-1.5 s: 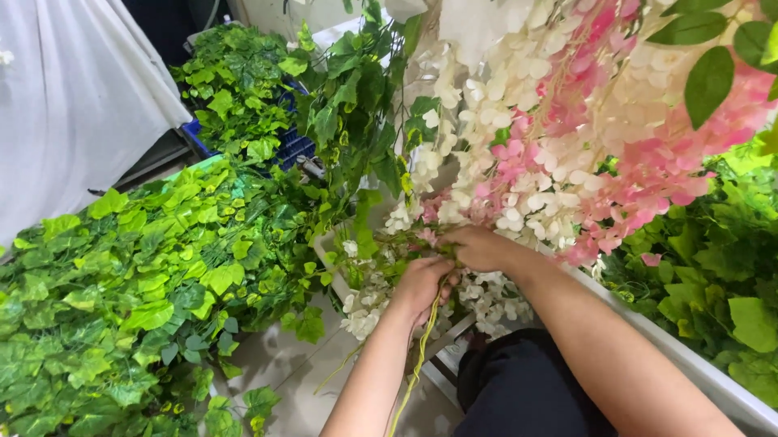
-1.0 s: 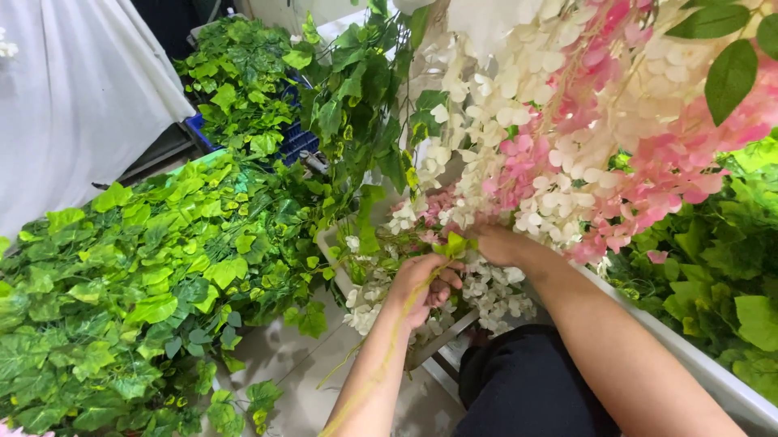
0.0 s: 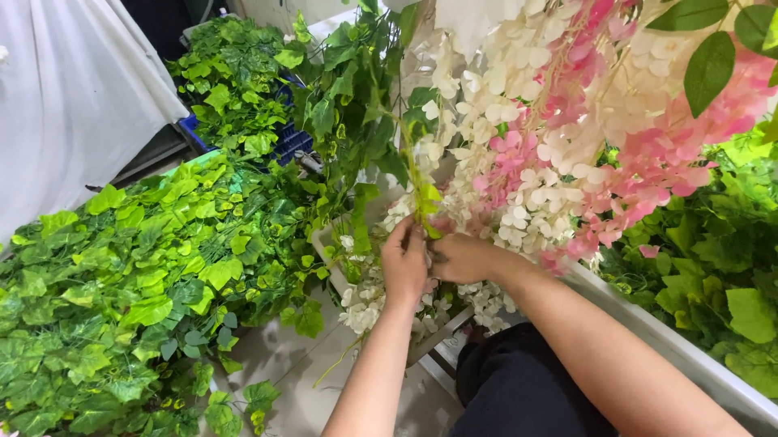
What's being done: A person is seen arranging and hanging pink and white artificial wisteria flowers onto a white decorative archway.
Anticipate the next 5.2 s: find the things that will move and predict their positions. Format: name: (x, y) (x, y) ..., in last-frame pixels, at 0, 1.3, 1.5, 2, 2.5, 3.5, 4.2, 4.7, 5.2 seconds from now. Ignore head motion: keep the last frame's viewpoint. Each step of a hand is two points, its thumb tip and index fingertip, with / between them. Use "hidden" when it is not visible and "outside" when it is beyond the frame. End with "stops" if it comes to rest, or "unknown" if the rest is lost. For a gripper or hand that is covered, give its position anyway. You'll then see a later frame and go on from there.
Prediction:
white artificial wisteria stem: (428, 237) (409, 268) (416, 260) (418, 263) (433, 257) (408, 260) (442, 246) (507, 277) (563, 256)
left hand: (412, 229)/(417, 215) (383, 217)/(388, 190) (385, 212)/(393, 181) (369, 182)/(384, 170) (383, 180)/(411, 172) (331, 172)/(347, 157) (363, 144)/(375, 126) (442, 206)/(448, 144) (529, 171)/(567, 145)
right hand: (424, 270)/(444, 275) (437, 343)/(430, 285) (446, 334)/(443, 278) (422, 410)/(419, 435) (432, 335)/(424, 282) (413, 362)/(401, 337) (462, 304)/(466, 323) (503, 298)/(500, 305) (553, 278)/(540, 277)

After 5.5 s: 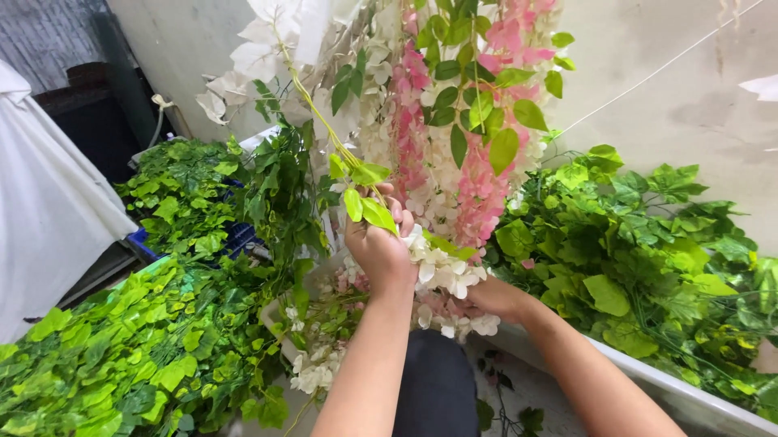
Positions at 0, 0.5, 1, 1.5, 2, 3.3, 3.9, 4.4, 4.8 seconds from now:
white artificial wisteria stem: (432, 260) (504, 285) (633, 357) (703, 422) (653, 391) (623, 360) (621, 383) (652, 374) (693, 374)
left hand: (375, 205)/(375, 178) (462, 221)/(472, 201) (612, 275)/(647, 278) (712, 341)/(750, 354) (684, 302)/(713, 309) (621, 302)/(636, 285) (636, 340)/(667, 334) (646, 346)/(646, 328) (621, 371)/(611, 368)
right hand: (446, 287)/(452, 298) (484, 326)/(479, 325) (556, 382)/(547, 362) outside (593, 435)/(579, 416) (656, 346)/(643, 339) (665, 339)/(655, 323) (717, 345)/(694, 326) outside/(770, 331)

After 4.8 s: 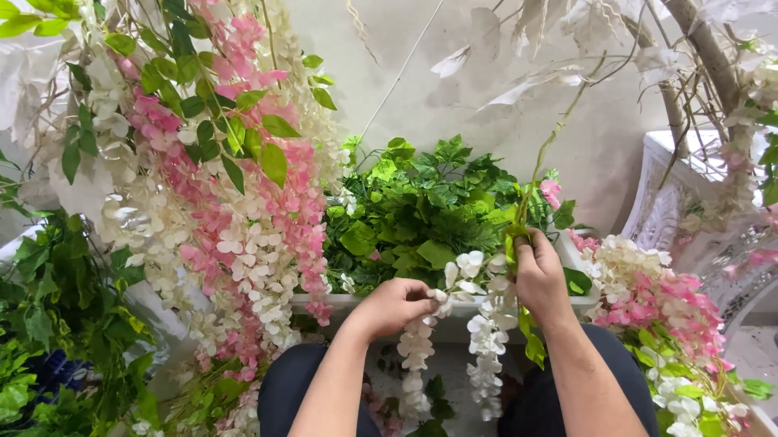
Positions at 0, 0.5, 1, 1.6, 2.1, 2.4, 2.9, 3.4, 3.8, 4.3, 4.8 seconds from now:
white artificial wisteria stem: (480, 285) (440, 313) (440, 303) (426, 316) (433, 314) (454, 309) (449, 310) (440, 315) (452, 308) (441, 301) (440, 291)
left hand: (436, 309)/(434, 309) (434, 281)/(429, 264) (441, 275)/(443, 273) (430, 269)/(432, 259) (425, 262)/(431, 257) (434, 266)/(430, 257) (444, 280)/(443, 274) (442, 284)/(444, 284) (443, 282)/(446, 278) (431, 272)/(434, 266) (431, 269)/(435, 267)
right hand: (521, 242)/(508, 231) (465, 275)/(456, 263) (480, 256)/(468, 258) (459, 274)/(449, 273) (456, 276)/(447, 280) (466, 267)/(454, 265) (476, 265)/(464, 259) (443, 283)/(440, 282) (456, 260)/(451, 254) (444, 274)/(449, 281) (450, 277)/(446, 268)

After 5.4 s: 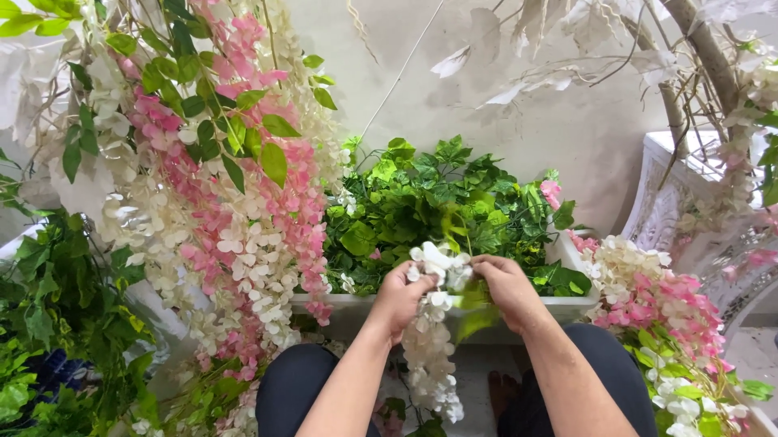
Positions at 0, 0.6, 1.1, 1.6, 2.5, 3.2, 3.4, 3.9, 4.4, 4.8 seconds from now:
white artificial wisteria stem: (438, 294) (441, 304) (453, 282) (458, 274) (443, 346) (431, 338) (422, 345) (428, 350) (429, 343) (419, 347)
left hand: (440, 277)/(436, 271) (415, 268)/(420, 261) (439, 286)/(441, 285) (418, 275)/(431, 268) (464, 321)/(478, 315) (458, 284)/(464, 300) (450, 276)/(458, 289) (458, 290)/(470, 308) (437, 274)/(453, 287) (424, 262)/(439, 274)
right hand: (475, 266)/(463, 265) (463, 267)/(465, 275) (490, 240)/(486, 256) (480, 248)/(473, 263) (461, 257)/(455, 270) (456, 262)/(447, 274) (488, 241)/(500, 204) (470, 247)/(468, 228) (446, 278)/(446, 288) (426, 295)/(427, 306)

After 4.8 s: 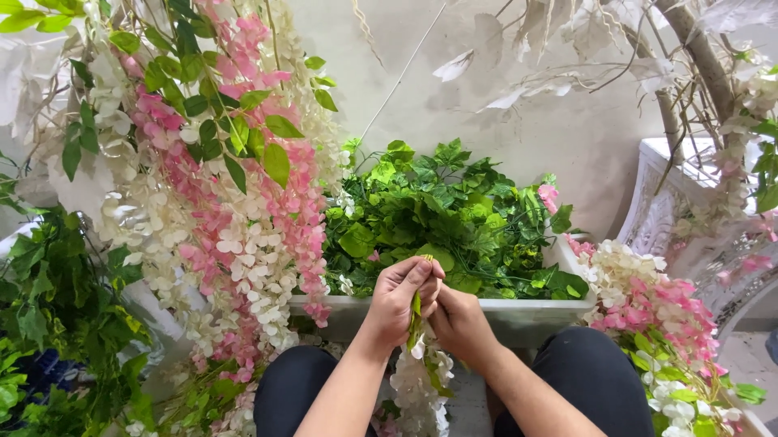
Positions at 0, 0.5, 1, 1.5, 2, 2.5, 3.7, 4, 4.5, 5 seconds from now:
white artificial wisteria stem: (421, 350) (420, 346) (414, 345) (424, 337) (404, 336) (398, 321) (402, 318) (408, 314) (404, 317) (414, 306)
left hand: (427, 265)/(442, 277) (408, 257)/(424, 270) (408, 258)/(429, 265) (403, 265)/(416, 291) (371, 244)/(400, 264) (415, 265)/(414, 266) (385, 247)/(403, 262) (390, 250)/(397, 267) (383, 243)/(395, 263) (380, 250)/(371, 236)
right hand: (427, 298)/(428, 309) (429, 291)/(427, 298) (451, 277)/(445, 276) (451, 290)/(459, 248) (468, 276)/(474, 292) (473, 275)/(479, 295) (408, 324)/(416, 353) (405, 342)/(419, 367) (404, 347)/(419, 355) (473, 283)/(491, 298)

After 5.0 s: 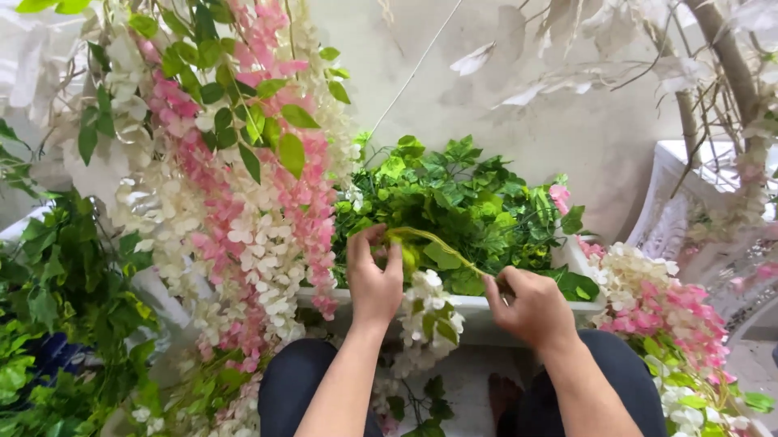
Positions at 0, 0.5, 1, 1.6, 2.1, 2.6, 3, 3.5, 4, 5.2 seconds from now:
white artificial wisteria stem: (425, 301) (443, 321) (449, 341) (448, 334) (444, 333) (455, 332) (454, 335) (432, 292) (397, 208) outside
left hand: (393, 244)/(383, 229) (420, 252)/(434, 249) (456, 270)/(468, 275) (443, 256)/(457, 259) (435, 249)/(446, 249) (475, 263)/(487, 257) (468, 264)/(481, 257) (428, 210)/(439, 195) (376, 97)/(391, 65) outside
right hand: (486, 280)/(503, 296) (498, 255)/(506, 256) (477, 262)/(469, 255) (450, 285)/(443, 279) (432, 299)/(437, 282) (463, 259)/(456, 242) (450, 260)/(448, 232) (481, 215)/(434, 211) (446, 183)/(397, 196) (327, 4)/(286, 28)

